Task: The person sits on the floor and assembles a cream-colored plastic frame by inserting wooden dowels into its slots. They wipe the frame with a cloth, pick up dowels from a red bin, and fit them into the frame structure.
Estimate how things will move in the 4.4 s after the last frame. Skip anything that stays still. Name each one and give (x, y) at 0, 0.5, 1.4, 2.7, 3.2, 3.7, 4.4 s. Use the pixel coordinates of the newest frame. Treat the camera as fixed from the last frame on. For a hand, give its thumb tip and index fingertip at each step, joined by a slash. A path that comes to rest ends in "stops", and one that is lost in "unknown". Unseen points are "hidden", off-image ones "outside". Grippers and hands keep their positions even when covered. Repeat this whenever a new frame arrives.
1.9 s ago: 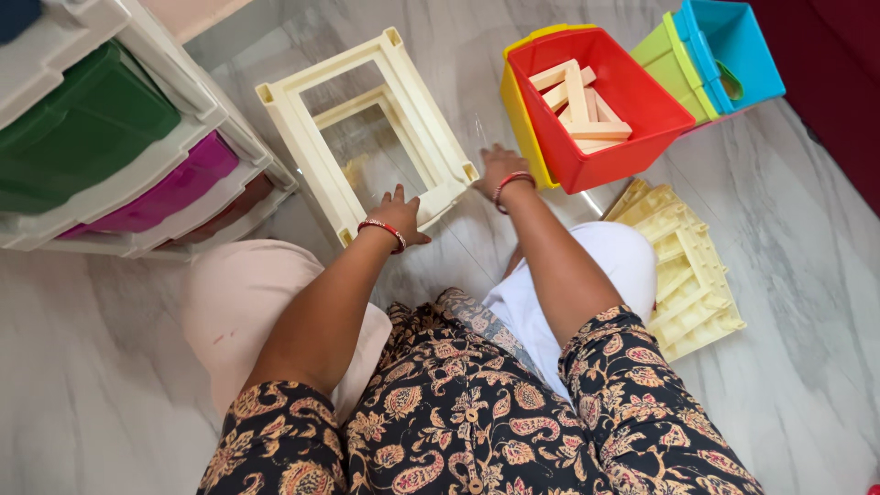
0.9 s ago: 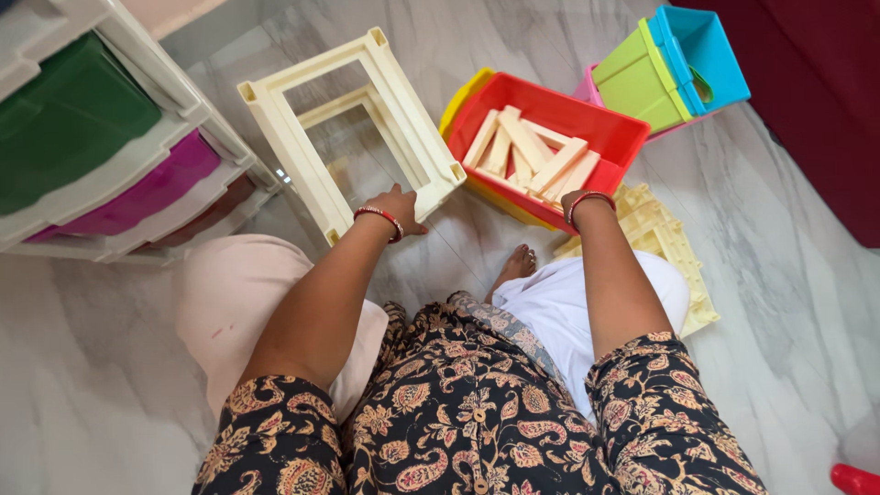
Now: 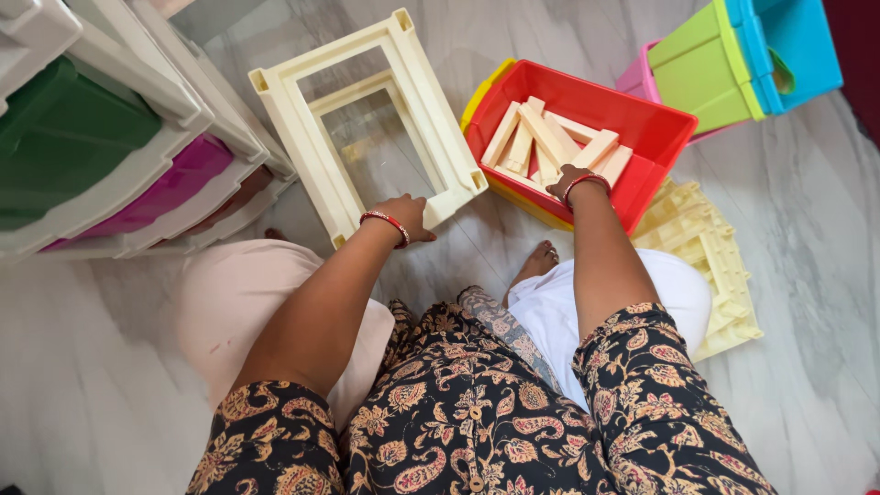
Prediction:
cream plastic rack frame assembly: (369, 127) (368, 126) (326, 133) (308, 148) (330, 148) (308, 152) (314, 157)
cream plastic post: hidden (581, 151) (460, 141) (489, 131) (496, 138) (491, 142) (488, 144)
left hand: (435, 240)/(418, 208) (438, 237)/(422, 208) (453, 203)/(453, 186) (447, 168)/(453, 123) (458, 168)/(455, 155) (460, 172)/(450, 140) (463, 171)/(453, 146)
right hand: (548, 189)/(566, 172) (561, 180)/(568, 177) (449, 199)/(447, 170) (457, 175)/(461, 143) (479, 163)/(480, 147) (468, 180)/(460, 154) (471, 146)/(473, 158)

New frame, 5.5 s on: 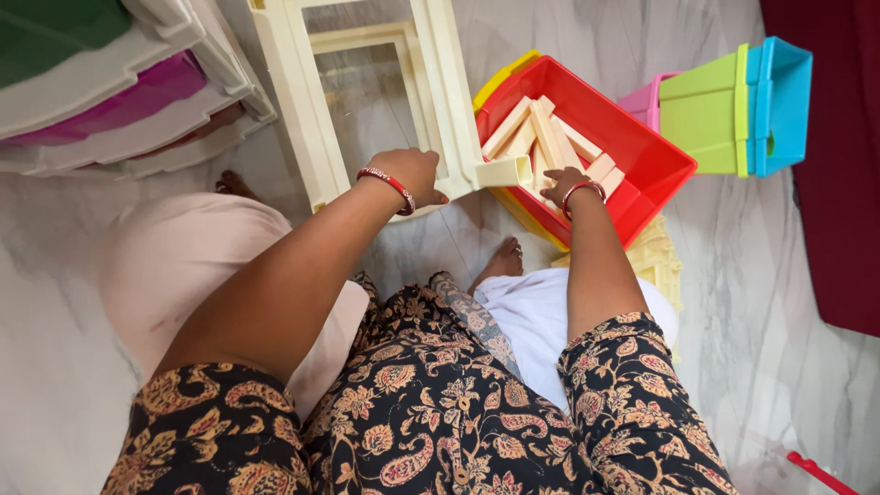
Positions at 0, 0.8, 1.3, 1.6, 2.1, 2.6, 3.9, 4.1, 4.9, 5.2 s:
cream plastic rack frame assembly: (369, 89) (361, 95) (351, 98) (349, 106) (354, 107) (360, 102) (374, 113) (372, 109) (380, 101) (375, 117)
cream plastic post: (503, 172) (505, 165) (501, 156) (497, 150) (497, 150) (497, 150) (497, 150) (497, 150) (497, 150) (489, 157)
cream plastic post: (550, 142) (561, 108) (409, 144) (346, 164) (340, 163) (339, 173) (341, 176) (337, 182) (338, 177) (331, 192)
left hand: (445, 202)/(425, 171) (433, 185)/(414, 155) (345, 182)/(345, 134) (337, 212)/(336, 150) (339, 201)/(331, 168) (337, 209)/(339, 178) (340, 205)/(342, 184) (344, 205)/(342, 183) (336, 207)/(336, 182) (303, 141)/(314, 110)
right hand: (542, 194)/(547, 172) (587, 105)/(585, 102) (437, 130)/(443, 100) (331, 175)/(332, 145) (320, 186)/(321, 152) (323, 202)/(322, 170) (326, 201)/(336, 171) (324, 205)/(327, 175) (323, 200)/(323, 168) (472, 143)/(482, 114)

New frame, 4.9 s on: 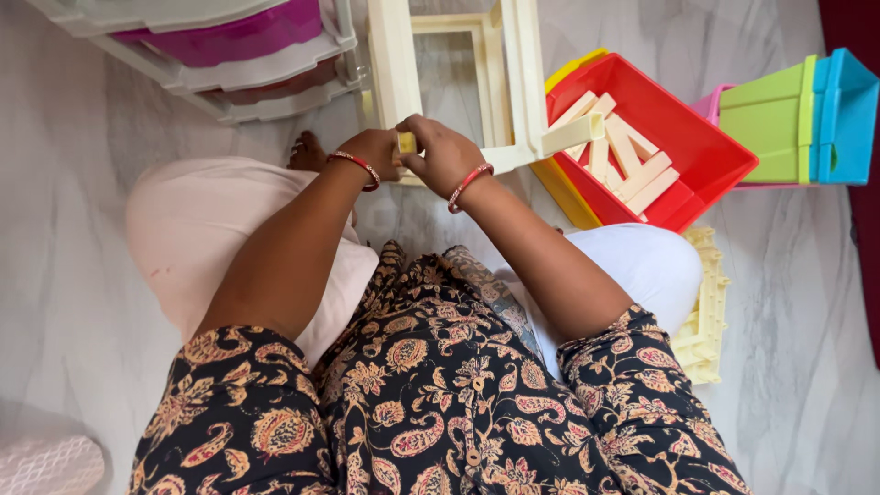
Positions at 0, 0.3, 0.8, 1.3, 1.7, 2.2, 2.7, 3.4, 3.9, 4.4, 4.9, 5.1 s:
cream plastic rack frame assembly: (458, 76) (458, 84) (463, 69) (475, 69) (438, 86) (453, 92) (454, 85) (437, 95) (434, 103) (412, 118) (402, 123) (416, 110)
cream plastic post: (572, 133) (557, 141) (570, 143) (547, 169) (437, 212) (449, 235) (459, 237) (466, 232) stops
cream plastic post: (406, 144) (400, 159) (404, 160) (377, 132) (290, 75) (306, 92) (313, 87) (298, 123) stops
cream plastic post: hidden hidden hidden hidden hidden hidden hidden (749, 62) (686, 53) (534, 68) (510, 68) outside
left hand: (399, 173)/(402, 150) (388, 100)/(402, 71) (480, 177)/(483, 151) (460, 171)/(466, 162) (384, 159)/(380, 155) (477, 186)/(477, 159) (486, 186)/(483, 159) (452, 214)/(439, 200) (460, 208)/(442, 195) (531, 133)/(500, 82) (474, 102)/(462, 58) (452, 137)/(456, 116)
right hand: (398, 158)/(403, 127) (549, 121)/(563, 93) (658, 189)/(679, 174) (658, 197)/(677, 183) (671, 213)/(684, 199) (631, 209)/(640, 194) (617, 202)/(633, 196) (734, 102)/(760, 86) (651, 96)/(678, 67) (476, 128)/(493, 77) (493, 84)/(495, 47) outside

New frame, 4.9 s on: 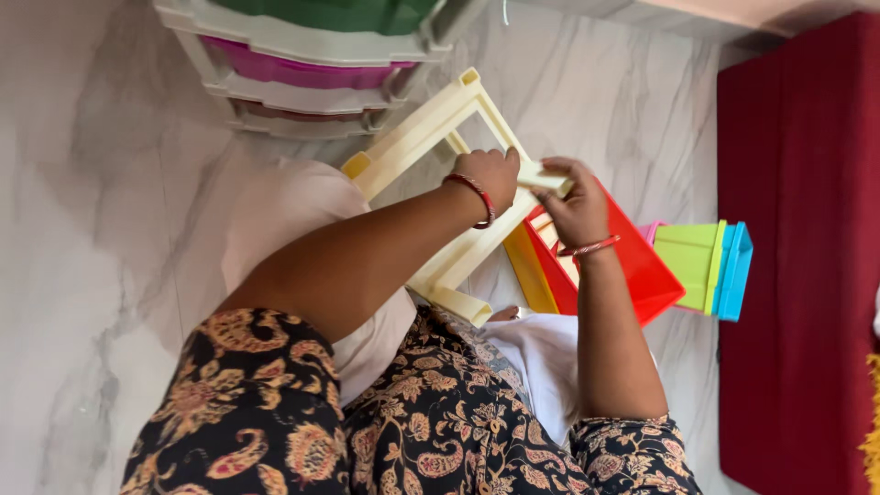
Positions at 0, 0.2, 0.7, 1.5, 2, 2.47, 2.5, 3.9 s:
cream plastic rack frame assembly: (443, 193) (451, 185) (450, 176) (445, 165) (446, 166) (449, 165) (449, 165) (442, 160)
cream plastic post: (545, 180) (535, 121) (502, 62) (493, 58) (493, 54) (505, 54) (505, 54) (487, 54)
left hand: (506, 195)/(504, 161) (475, 215)/(477, 200) (494, 214)/(494, 199) (498, 220)/(488, 199) (502, 226)/(488, 203) stops
right hand: (533, 187)/(543, 163) (549, 126)/(564, 116) (514, 54)/(528, 48) (506, 41)/(520, 38) (507, 35)/(519, 31) (524, 40)/(535, 39) (526, 41)/(537, 41) (497, 47)/(506, 41)

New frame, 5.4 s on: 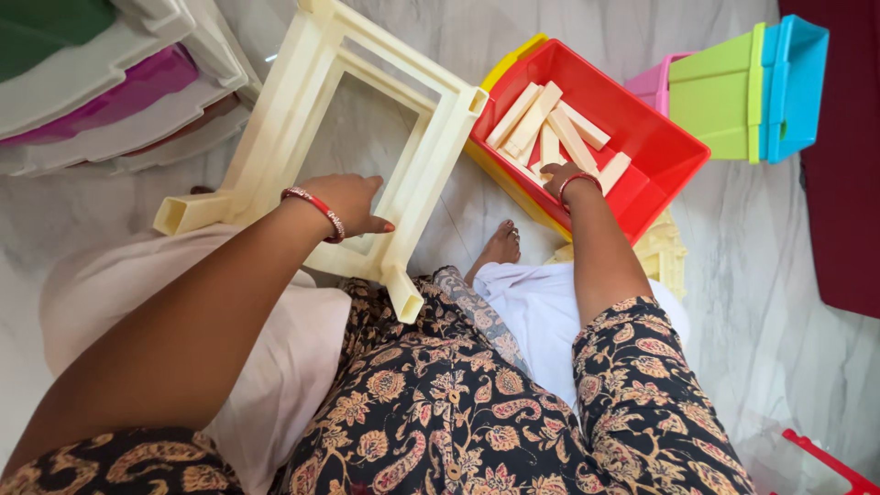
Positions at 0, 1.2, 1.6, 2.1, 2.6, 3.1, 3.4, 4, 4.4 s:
cream plastic rack frame assembly: (352, 142) (312, 168) (312, 168) (322, 167) stops
cream plastic post: hidden (450, 162) (436, 181) (484, 107) (496, 104) (498, 103) (490, 106) stops
left hand: (389, 231)/(372, 188) (453, 207)/(439, 151) (432, 202)/(420, 151) (400, 244)/(381, 220) (397, 249)/(375, 230) stops
right hand: (545, 190)/(542, 173) (427, 221)/(429, 193) (434, 198)/(444, 153) (489, 109)/(510, 83) (506, 103)/(527, 81) (508, 97)/(528, 77) (494, 104)/(509, 80) (497, 107)/(516, 84) (489, 111)/(509, 90)

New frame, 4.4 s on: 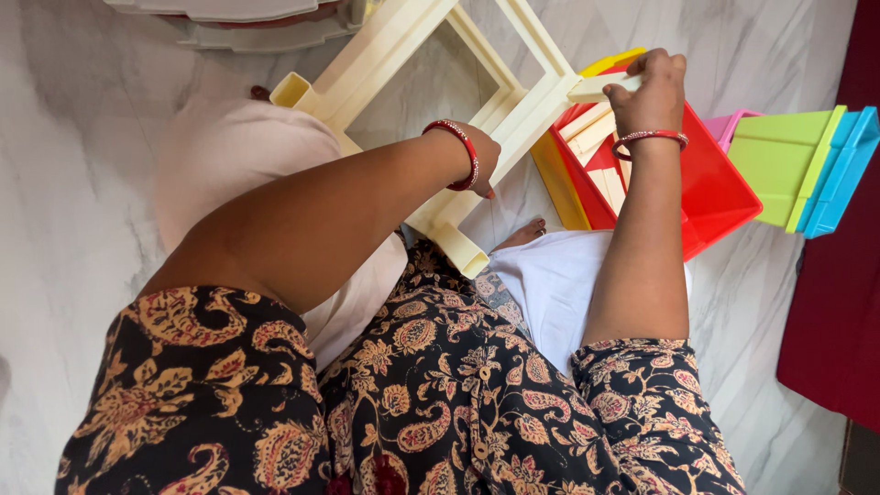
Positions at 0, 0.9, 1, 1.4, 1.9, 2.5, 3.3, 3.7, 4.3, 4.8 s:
cream plastic rack frame assembly: (440, 91) (452, 87) (451, 78) (467, 70) (481, 70) (431, 26) stops
cream plastic post: (461, 250) (461, 250) (461, 250) (511, 229) (597, 189) (553, 172) stops
cream plastic post: (609, 88) (610, 59) (613, 53) (625, 27) outside outside outside stops
red, black and white cloth: hidden hidden hidden hidden hidden (614, 341) (614, 341) (612, 343) (600, 355) (770, 402)
flat cream plastic frame piece: hidden (672, 361) (672, 361) (672, 361) (672, 361) (672, 361) (672, 361) (672, 361) (670, 374) outside
left hand: (486, 199)/(465, 174) (437, 68)/(404, 9) (405, 52)/outside (390, 83)/(359, 51) (455, 172)/(442, 138) (471, 182)/(470, 129) (480, 154)/(473, 122) (471, 175)/(465, 148) (467, 184)/(462, 150) (570, 237)/(586, 214)
right hand: (610, 90)/(638, 75) (578, 116)/(621, 78) (521, 205)/(533, 149) (505, 232)/(508, 213) (588, 201)/(612, 170) (564, 332)/(575, 328) (546, 323)/(551, 326) (566, 324)/(571, 329) (526, 320)/(553, 313) (688, 356)/(714, 361)

